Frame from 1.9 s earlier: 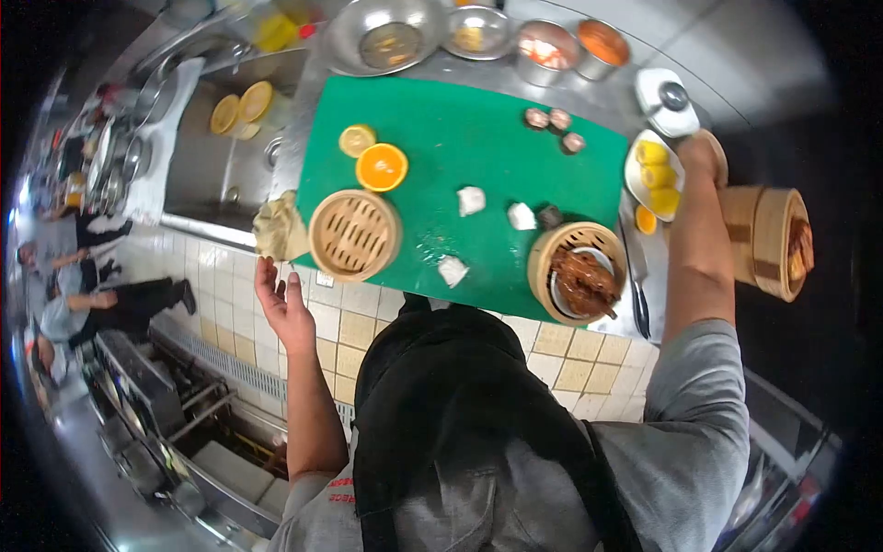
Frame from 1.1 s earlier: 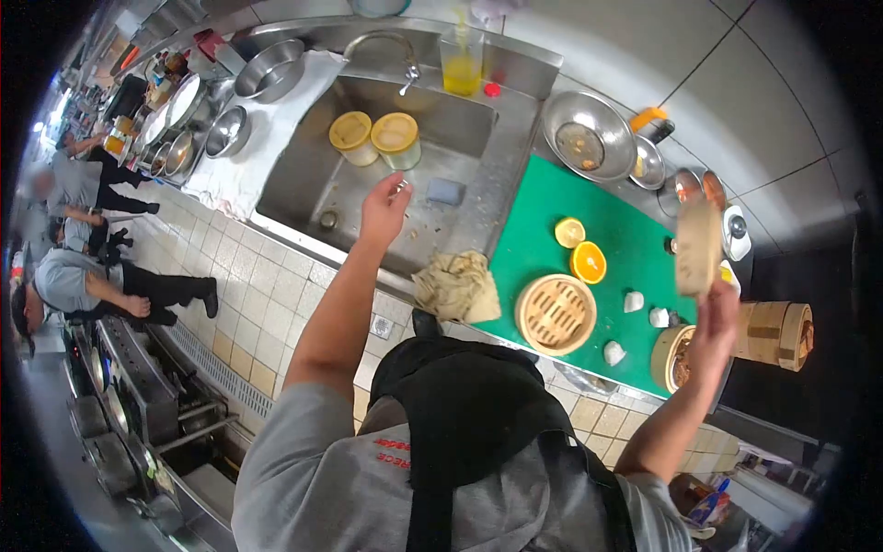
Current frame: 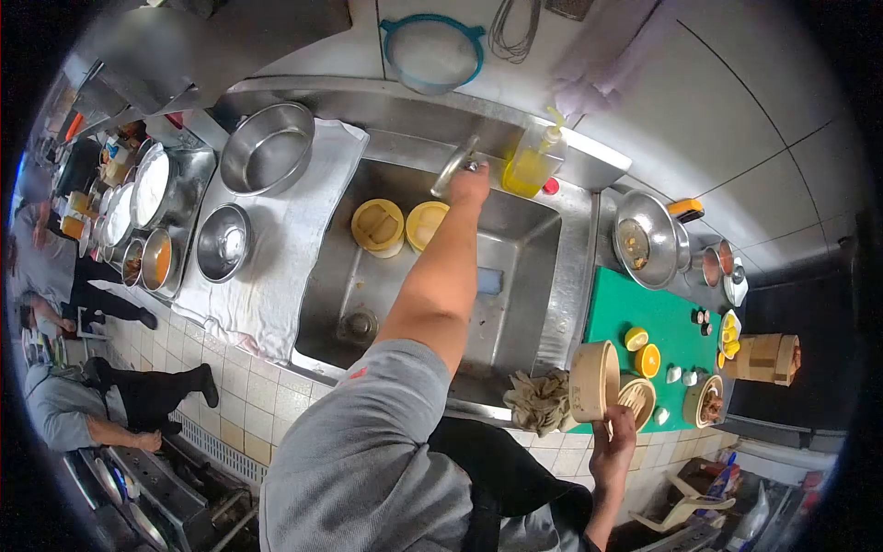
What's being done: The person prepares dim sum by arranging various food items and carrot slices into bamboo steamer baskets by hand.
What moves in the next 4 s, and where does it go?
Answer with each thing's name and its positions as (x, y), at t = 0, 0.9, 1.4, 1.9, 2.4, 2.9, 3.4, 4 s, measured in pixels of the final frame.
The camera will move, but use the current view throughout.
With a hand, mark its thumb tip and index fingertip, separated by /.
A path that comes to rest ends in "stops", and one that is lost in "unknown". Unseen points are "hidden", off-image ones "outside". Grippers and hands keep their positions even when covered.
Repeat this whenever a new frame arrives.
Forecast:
bamboo steamer basket with orange-toned slats: (595, 381) (415, 221) (405, 214) (385, 255) (465, 328) (587, 379) (597, 381) (616, 392)
pale bamboo steamer basket: (635, 403) (635, 403) (635, 403) (635, 403) (635, 403) (654, 393) (655, 387) (664, 398)
left hand: (483, 167)/(466, 178) (398, 228)/(401, 216) (420, 225)/(416, 223) (391, 275)/(382, 263) (448, 316)/(456, 303) (590, 371)/(587, 361) (605, 383)/(600, 359) (635, 413)/(642, 381)
right hand: (598, 422)/(603, 415) (404, 234)/(420, 212) (405, 182)/(415, 194) (461, 171)/(472, 178) (604, 354)/(618, 341) (636, 421)/(648, 409) (637, 426)/(649, 408) (681, 426)/(684, 418)

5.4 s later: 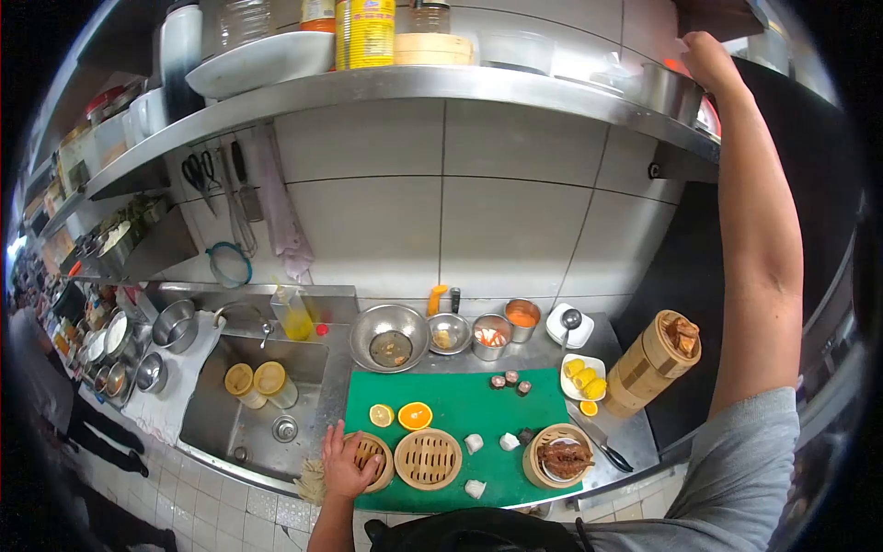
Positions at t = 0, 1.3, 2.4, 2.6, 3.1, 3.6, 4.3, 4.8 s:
dark perforated round steamer liner: hidden hidden (531, 1) outside (370, 418) (367, 461) (352, 468) (352, 468)
shiny dark perforated round steamer liner: hidden hidden (530, 1) outside (396, 407) (430, 462) (421, 468) (421, 468)
left hand: (380, 460)/(360, 436) (376, 458)/(358, 436) (376, 459)/(358, 435) (374, 458)/(358, 435) (355, 440)/(353, 418) (350, 460)/(342, 435) outside outside
right hand: (682, 47)/(689, 49) (524, 41)/(534, 24) outside outside (381, 407)/(383, 399) (431, 451)/(430, 435) (523, 311)/(523, 309) (519, 319)/(518, 316)

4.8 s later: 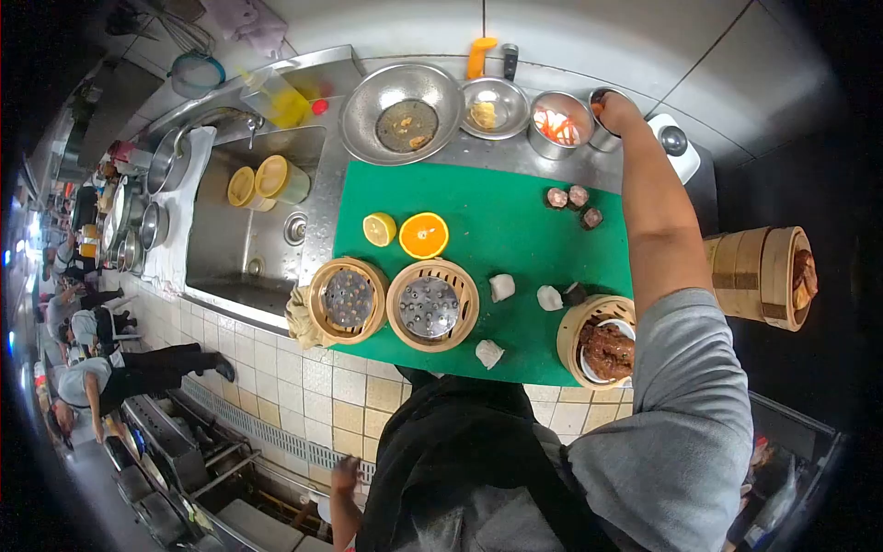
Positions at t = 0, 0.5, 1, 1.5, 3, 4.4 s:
round carrot slice: hidden hidden hidden hidden (635, 112) (373, 248)
round carrot slice: hidden hidden hidden hidden (634, 111) (389, 237)
round carrot slice: hidden hidden hidden hidden (634, 111) (375, 246)
left hand: (355, 460)/(352, 457) (357, 443)/(349, 435) (355, 433)/(348, 426) (359, 438)/(352, 434) (361, 422)/(355, 418) (321, 361)/(322, 357)
right hand: (603, 112)/(602, 107) (591, 120)/(594, 113) (612, 116)/(614, 111) (617, 111)/(630, 113) (629, 105)/(629, 108) (384, 254)/(386, 247)

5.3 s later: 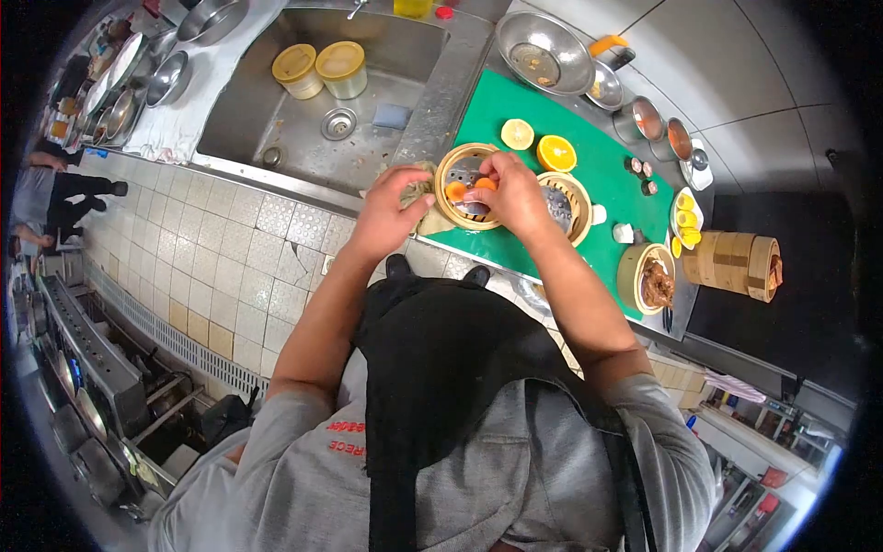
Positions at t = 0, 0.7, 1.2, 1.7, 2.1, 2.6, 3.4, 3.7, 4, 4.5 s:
round carrot slice: (455, 190) (459, 191) (462, 190) (463, 190) (467, 190) (477, 187) (466, 187) hidden hidden hidden
round carrot slice: (484, 185) (494, 194) (478, 165) stops
white dumpling: (597, 214) (597, 214) (597, 214) (597, 214) hidden hidden (481, 184) (464, 184) stops
left hand: (429, 198)/(426, 176) (460, 202)/(461, 173) (454, 194)/(455, 173) (459, 196)/(455, 175) (457, 198)/(453, 180) (464, 195)/(464, 167) (444, 198)/(441, 171) (441, 205)/(440, 176) (455, 204)/(454, 171) (409, 207)/(403, 180)
right hand: (475, 194)/(491, 173) (493, 185)/(491, 176) (487, 203)/(492, 193) (487, 203)/(492, 192) (601, 204)/(610, 189) (601, 219)/(592, 192) (479, 197)/(484, 173) (464, 199)/(467, 176) (524, 188)/(530, 159) (623, 235)/(616, 216)

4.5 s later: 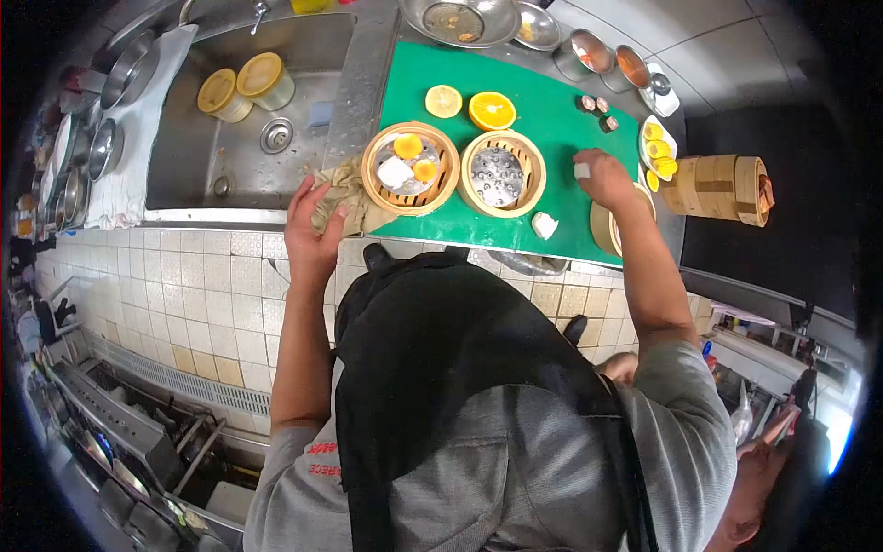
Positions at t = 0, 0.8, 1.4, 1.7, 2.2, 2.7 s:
white dumpling: (582, 170) (423, 133) (411, 146) stops
white dumpling: (544, 225) (544, 225) (544, 225) (544, 225) (513, 182) (429, 167)
left hand: (341, 211)/(328, 185) (320, 232)/(305, 210) (318, 237)/(303, 216) (311, 237)/(299, 216) (342, 214)/(331, 189) (333, 239)/(322, 215)
right hand: (587, 180)/(577, 161) (419, 136)/(423, 128) (417, 141)/(437, 133) (559, 179)/(560, 165) (513, 197)/(525, 178) (457, 175)/(465, 163)

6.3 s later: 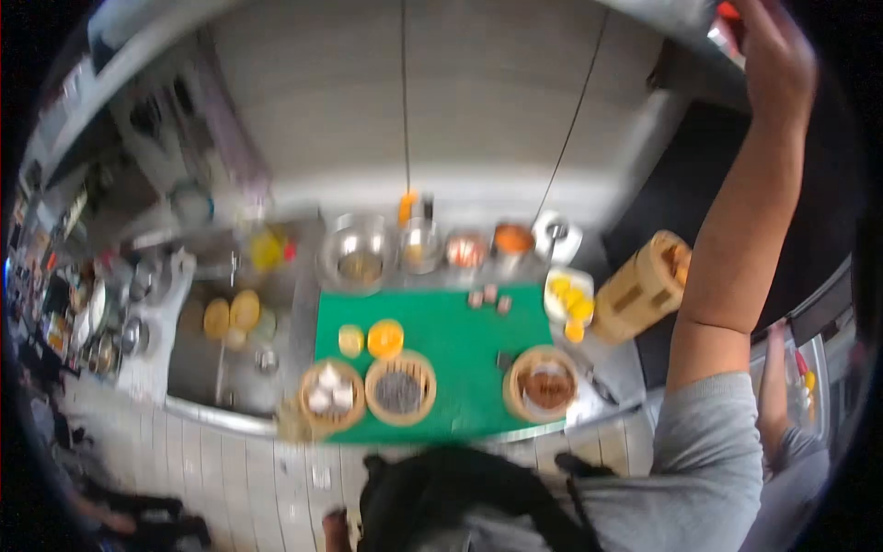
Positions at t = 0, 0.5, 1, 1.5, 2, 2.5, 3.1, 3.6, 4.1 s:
bamboo steamer basket with golden-brown rolls: (668, 262) (668, 262) (668, 262) (668, 262) (668, 262) (676, 268) (633, 372) (628, 365) (628, 365)
empty bamboo steamer basket with dark slats: hidden hidden hidden hidden hidden hidden (649, 281) (654, 277) (446, 292)
left hand: (348, 515)/(343, 508) (320, 505)/(319, 504) (306, 505)/(304, 501) (338, 504)/(336, 503) (358, 484)/(360, 483) (353, 494)/(353, 491) (432, 436)/(428, 435) (418, 439)/(414, 423) (377, 447)/(372, 430)
right hand: outside (399, 414)/(399, 393) (397, 420)/(396, 398) (673, 238)/(680, 213) (743, 237)/(753, 219) (670, 306)/(686, 295) (622, 402)/(639, 392) (646, 307)/(663, 296) (466, 330)/(472, 316)

